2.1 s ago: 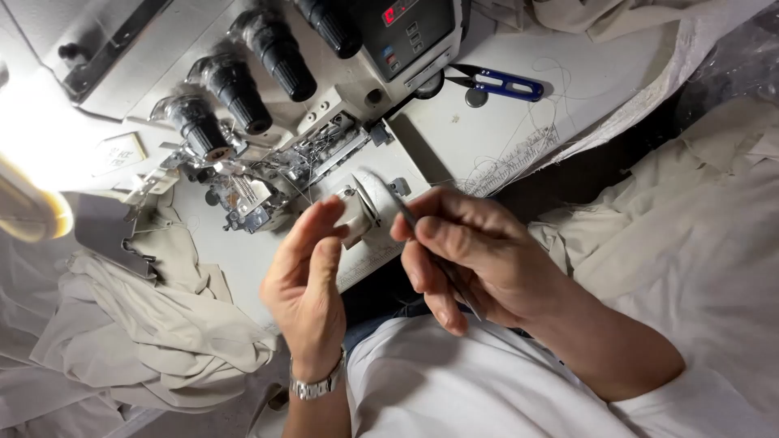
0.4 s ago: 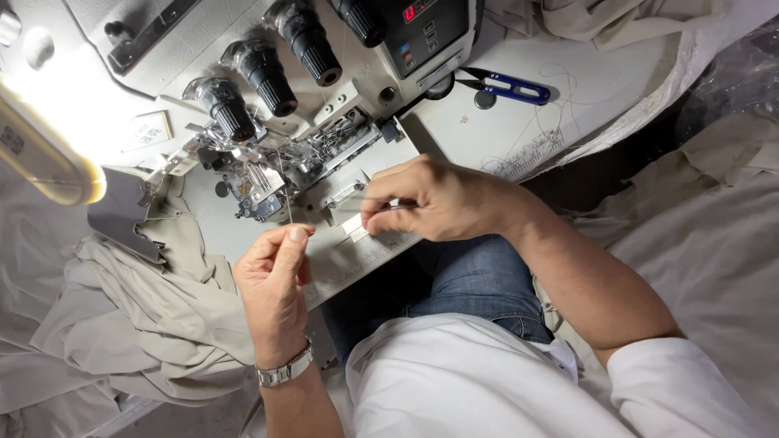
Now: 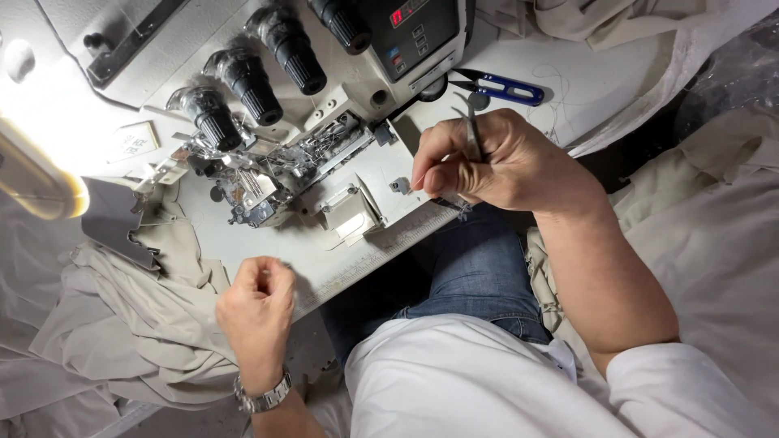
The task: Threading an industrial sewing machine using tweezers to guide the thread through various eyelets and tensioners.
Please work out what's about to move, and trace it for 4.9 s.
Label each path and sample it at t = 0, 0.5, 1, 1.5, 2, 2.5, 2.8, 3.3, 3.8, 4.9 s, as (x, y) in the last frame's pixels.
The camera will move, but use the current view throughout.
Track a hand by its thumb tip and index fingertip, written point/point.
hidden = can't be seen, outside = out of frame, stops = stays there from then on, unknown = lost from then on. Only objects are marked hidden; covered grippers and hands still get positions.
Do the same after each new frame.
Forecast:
curved metal tweezers: (473, 140) (388, 228) (418, 152) (389, 216) (371, 236) (376, 208) (380, 185) (406, 199) (422, 170) (412, 186)
left hand: (279, 267)/(286, 275) (360, 272)/(297, 222) (324, 202)/(342, 204) (301, 192)/(324, 186) (307, 195)/(331, 191) (317, 207)/(340, 199) (334, 221)/(354, 209) (371, 229)/(374, 227) (324, 232)/(333, 219) (335, 198)/(335, 179)
right hand: (430, 188)/(419, 187) (359, 255)/(361, 251) (384, 166)/(398, 168) (408, 227)/(387, 206) (384, 241)/(396, 245) (372, 213)/(366, 220) (386, 195)/(383, 190) (386, 233)/(350, 178) (382, 188)/(390, 199) (382, 204)/(376, 203)

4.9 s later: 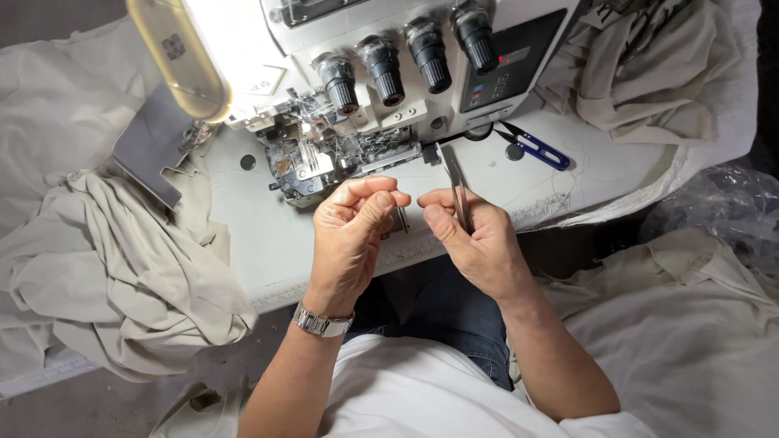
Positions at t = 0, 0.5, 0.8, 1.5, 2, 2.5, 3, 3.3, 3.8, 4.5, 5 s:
curved metal tweezers: (460, 201) (465, 200) (484, 180) (449, 194) (459, 186) (449, 233) (419, 230) (422, 216) (453, 191) (458, 189) (416, 233)
left hand: (388, 192)/(390, 177) (407, 205)/(369, 137) (408, 197)/(413, 192) (387, 186)/(391, 183) (416, 198)/(415, 194) (360, 166)/(371, 169) (362, 171)/(372, 172) (372, 176)/(379, 176) (393, 185)/(398, 188) (382, 173)/(388, 182) (362, 168)/(372, 172)
right hand: (430, 208)/(422, 207) (413, 202)/(411, 204) (433, 178)/(427, 185) (409, 209)/(411, 217) (418, 200)/(425, 215) (452, 218)/(429, 214) (424, 216)/(395, 223) (431, 204)/(409, 210) (405, 199)/(400, 194) (415, 201)/(412, 213) (424, 220)/(395, 231)

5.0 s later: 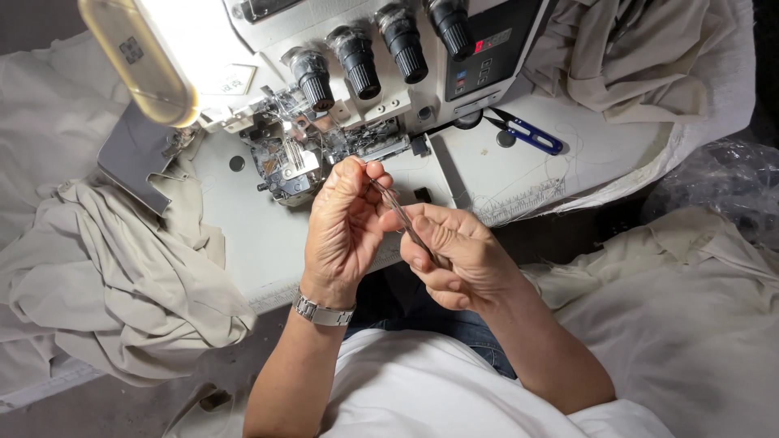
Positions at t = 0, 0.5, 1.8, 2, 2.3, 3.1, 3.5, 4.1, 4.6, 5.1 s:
curved metal tweezers: (410, 227) (414, 215) (417, 228) (381, 227) (363, 204) (354, 208) (372, 211) (373, 198) (367, 212) (366, 200)
left hand: (352, 164)/(362, 167) (354, 167)/(364, 170) (343, 197)/(338, 174) (329, 208)/(330, 197) (341, 251)/(323, 213) (297, 251)/(304, 244) (370, 275)/(355, 231) (278, 237)/(275, 224) (280, 232)/(279, 223) (283, 229)/(283, 221)
right hand: (417, 215)/(389, 226) (423, 207)/(394, 210) (424, 193)/(412, 199) (386, 191)/(377, 200) (372, 181)/(376, 198) (363, 185)/(367, 196) (378, 183)/(375, 198) (375, 167)/(369, 182) (367, 181)/(372, 198) (367, 171)/(370, 184)

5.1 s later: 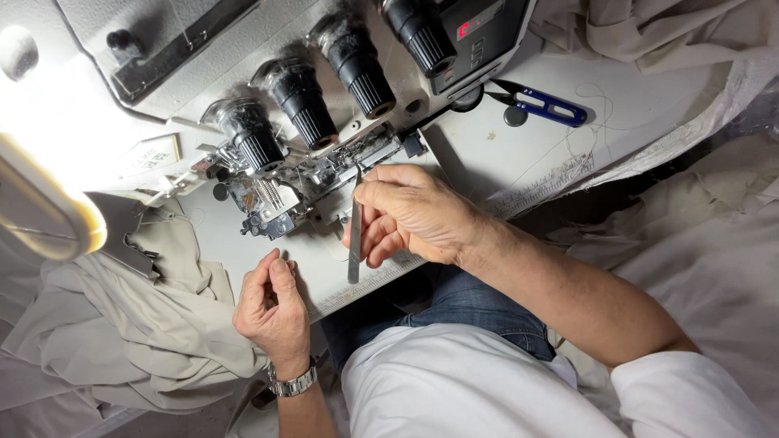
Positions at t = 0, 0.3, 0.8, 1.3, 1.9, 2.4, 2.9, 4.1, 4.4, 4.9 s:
curved metal tweezers: (357, 225) (359, 243) (347, 232) (346, 232) (347, 231) (347, 232) (347, 233) (375, 211) (337, 200) (340, 179)
left hand: (276, 262)/(275, 253) (279, 261)/(277, 252) (287, 255)/(286, 248) (288, 257)/(288, 250) (290, 256)/(289, 249) (290, 255)/(290, 248) (292, 254)/(290, 247) (288, 255)/(289, 250) (287, 264)/(288, 259) (288, 267)/(287, 262)
right hand: (352, 191)/(358, 205) (355, 215)/(366, 222) (348, 210)/(361, 208) (349, 210)/(361, 209) (352, 215)/(359, 210) (351, 214)/(357, 211) (349, 215)/(356, 214) (395, 221)/(383, 211) (354, 205)/(348, 201) (360, 191)/(347, 183)

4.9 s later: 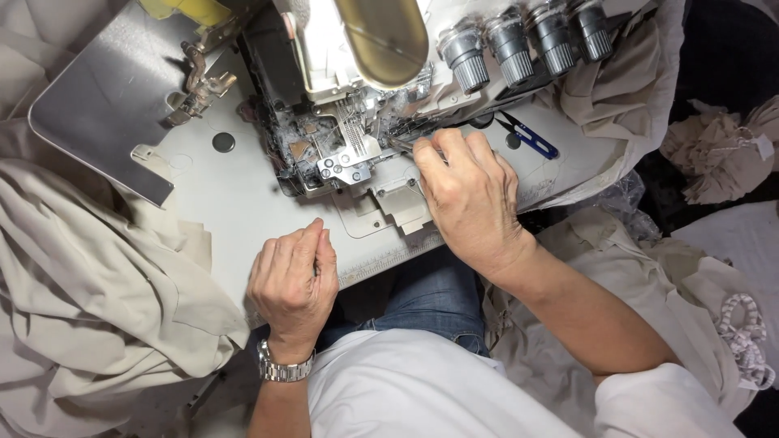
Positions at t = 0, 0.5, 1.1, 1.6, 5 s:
curved metal tweezers: (411, 147) (412, 151) (413, 149) (436, 174) hidden
left hand: (320, 230)/(321, 225) (319, 230)/(322, 223) (321, 230)/(324, 225) (323, 234)/(324, 226) (398, 275)/(378, 233)
right hand: (425, 163)/(421, 151) (424, 168)/(423, 166) (430, 158)/(427, 156) (442, 173)/(446, 189) unknown

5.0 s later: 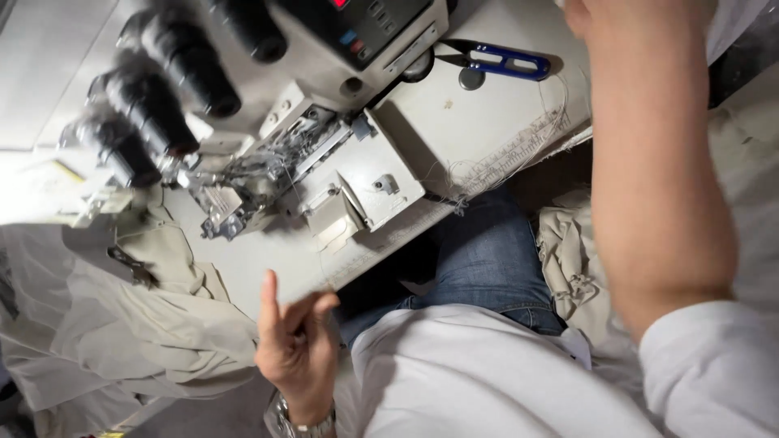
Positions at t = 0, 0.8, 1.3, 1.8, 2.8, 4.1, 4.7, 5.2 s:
curved metal tweezers: hidden (361, 262) (369, 231) (328, 231) (334, 266) (334, 259) (326, 266) (355, 241)
thin white sewing thread: hidden (287, 245) (308, 264) (280, 243) (271, 209) (282, 218) (292, 221) hidden
left hand: (332, 299)/(268, 279) (320, 293)/(294, 283) (290, 276)/(297, 266) (265, 283)/(277, 271) (269, 226)/(279, 213) (287, 228)/(282, 205) (281, 223)/(289, 213) (281, 240)/(293, 228)

